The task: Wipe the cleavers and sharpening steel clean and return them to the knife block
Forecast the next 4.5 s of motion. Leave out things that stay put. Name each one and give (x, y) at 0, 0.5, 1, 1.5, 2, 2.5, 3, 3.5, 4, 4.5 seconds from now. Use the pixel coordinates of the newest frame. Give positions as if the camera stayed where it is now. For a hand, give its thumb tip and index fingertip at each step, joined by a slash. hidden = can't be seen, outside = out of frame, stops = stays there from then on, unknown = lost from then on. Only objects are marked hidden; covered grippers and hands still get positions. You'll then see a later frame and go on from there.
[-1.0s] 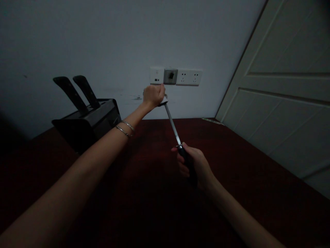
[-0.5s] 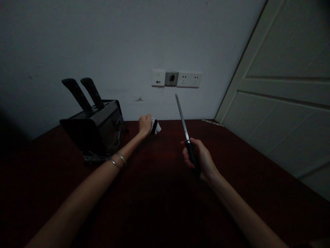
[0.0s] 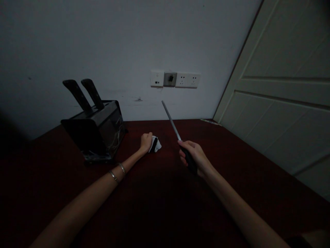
black and white cloth: (155, 144) (154, 144) (153, 142) (163, 131) (175, 118) (165, 125) (164, 119) (156, 105) (159, 103) (164, 114)
right hand: (179, 140)/(184, 148) (181, 139)/(182, 147) (181, 139)/(178, 144) (184, 139)/(180, 144) (180, 142)/(177, 147) stops

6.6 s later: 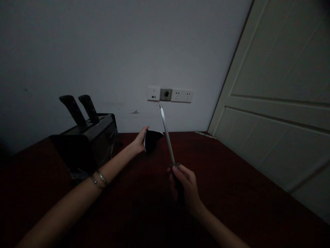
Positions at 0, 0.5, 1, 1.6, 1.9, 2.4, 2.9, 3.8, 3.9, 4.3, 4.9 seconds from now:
sharpening steel with black handle: (172, 155) (173, 154) (174, 152) (175, 151) (177, 148) (172, 149) (176, 148) (177, 149) (175, 140) (170, 148) (171, 149)
black and white cloth: (152, 140) (160, 147) (175, 161) (176, 161) (171, 159) (175, 163) (169, 156) (162, 141) (166, 147) (174, 160) (171, 158)
left hand: (152, 126)/(153, 138) (159, 152)/(159, 147) (170, 166)/(173, 161) (168, 164)/(175, 159) (163, 160)/(171, 157) (166, 165)/(174, 161) (162, 156)/(168, 152) (156, 145)/(160, 140) (159, 150)/(165, 145) (170, 164)/(177, 160) (164, 159)/(173, 158)
right hand: (173, 166)/(169, 173) (174, 164)/(170, 169) (174, 166)/(175, 173) (176, 165)/(177, 175) (178, 164)/(175, 168) (174, 166)/(175, 175) (181, 163)/(175, 167) (177, 159)/(174, 165) (177, 159)/(175, 166) (173, 163)/(172, 167) (175, 164)/(174, 167)

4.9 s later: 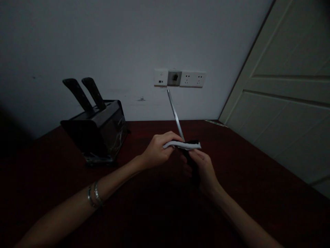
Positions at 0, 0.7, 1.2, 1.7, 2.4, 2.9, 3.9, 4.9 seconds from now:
black and white cloth: (183, 145) (184, 147) (169, 128) (181, 141) (186, 146) (186, 146) (166, 128) (182, 146)
left hand: (174, 145)/(184, 144) (174, 146)/(184, 146) (168, 131)/(171, 127) (176, 144)/(183, 142) (178, 149)/(186, 147) (179, 149)/(187, 148) (167, 131)/(168, 128) (173, 147)/(184, 146)
right hand: (186, 150)/(185, 154) (188, 151)/(185, 154) (193, 143)/(189, 149) (183, 150)/(185, 150) (182, 152)/(183, 151) (184, 152)/(184, 152) (186, 148)/(187, 152) (185, 151)/(184, 154)

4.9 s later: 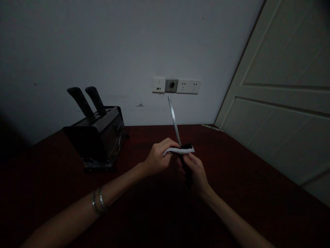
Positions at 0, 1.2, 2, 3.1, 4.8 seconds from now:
black and white cloth: (179, 150) (179, 147) (173, 146) (178, 152) (162, 173)
left hand: (171, 152)/(181, 150) (172, 149)/(180, 147) (165, 146)/(174, 144) (171, 153)/(180, 151) (166, 186)/(182, 180)
right hand: (182, 155)/(181, 158) (180, 156)/(180, 159) (185, 154)/(182, 156) (184, 156)/(177, 162) (188, 150)/(180, 157)

